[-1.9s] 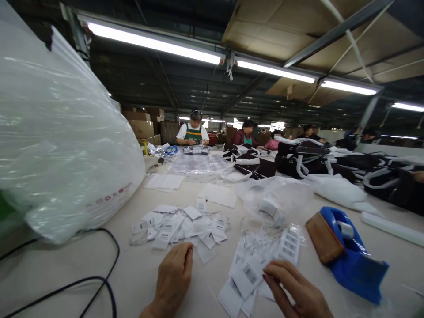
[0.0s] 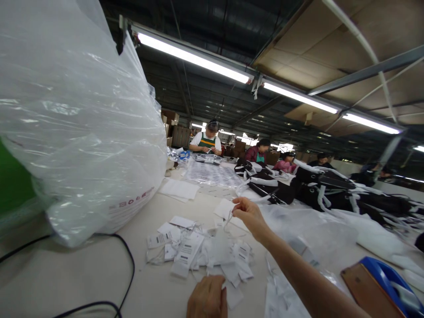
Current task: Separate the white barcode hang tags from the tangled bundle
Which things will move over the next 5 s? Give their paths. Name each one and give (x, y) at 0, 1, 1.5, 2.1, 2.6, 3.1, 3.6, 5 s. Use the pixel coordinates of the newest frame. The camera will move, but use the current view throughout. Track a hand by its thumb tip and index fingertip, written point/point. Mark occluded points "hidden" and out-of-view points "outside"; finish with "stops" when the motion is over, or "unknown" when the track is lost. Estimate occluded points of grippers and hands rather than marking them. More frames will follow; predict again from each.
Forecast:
white barcode hang tags on a string loop: (221, 248) outside outside outside outside outside outside outside
left hand: (218, 286)/(225, 284) outside/(251, 309) outside/(252, 311) outside/(243, 290) outside/(253, 301) outside/(257, 305) outside/(241, 288) outside/(239, 285)
right hand: (230, 206)/(231, 204) (265, 248)/(255, 225) (263, 252)/(254, 229) outside/(246, 286) outside/(255, 293) (283, 289)/(274, 267) outside/(263, 285) outside

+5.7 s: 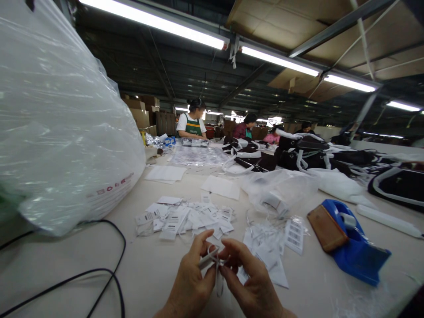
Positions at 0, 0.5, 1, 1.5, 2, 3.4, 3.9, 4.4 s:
white barcode hang tags on a string loop: (209, 258) (213, 265) (211, 264) (207, 257) (201, 257) (220, 270) (224, 286) (202, 300)
left hand: (213, 261)/(214, 234) (208, 268)/(215, 235) (205, 263)/(212, 232) (208, 255)/(207, 230) (209, 249)/(202, 227) (220, 282)/(223, 245) (225, 278)/(226, 262) (211, 262)/(206, 262)
right hand: (227, 268)/(224, 244) (238, 261)/(233, 246) (228, 250)/(227, 233) (250, 256)/(245, 231) (235, 272)/(228, 238) (237, 227)/(231, 206) (246, 235)/(239, 210) (244, 230)/(241, 206)

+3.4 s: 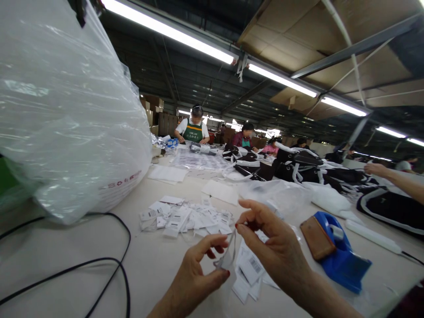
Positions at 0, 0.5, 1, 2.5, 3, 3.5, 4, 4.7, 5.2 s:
white barcode hang tags on a string loop: (227, 261) (230, 274) (212, 283) (228, 259) (219, 259) (220, 257) (229, 262) (221, 262) (227, 269)
left hand: (224, 274)/(227, 242) (228, 270)/(229, 258) (218, 254)/(213, 254) unknown
right hand: (244, 225)/(240, 206) (253, 231)/(247, 209) (250, 227)/(248, 207) (253, 224)/(248, 204) (252, 219)/(246, 201) (248, 211)/(245, 195) (247, 209)/(244, 192) (242, 210)/(237, 194) (235, 203)/(234, 196)

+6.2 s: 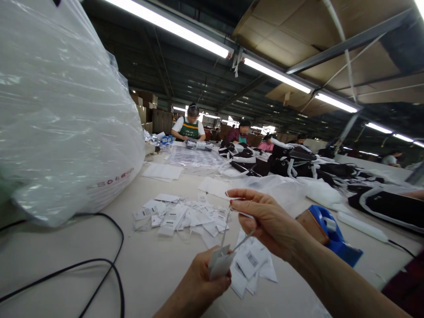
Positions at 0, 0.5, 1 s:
white barcode hang tags on a string loop: (220, 262) (219, 261) (218, 271)
left hand: (232, 284)/(231, 277) (233, 277)/(236, 261) (228, 254)/(234, 264)
right hand: (229, 201)/(229, 194) (238, 198)/(237, 189) (242, 195)/(239, 186)

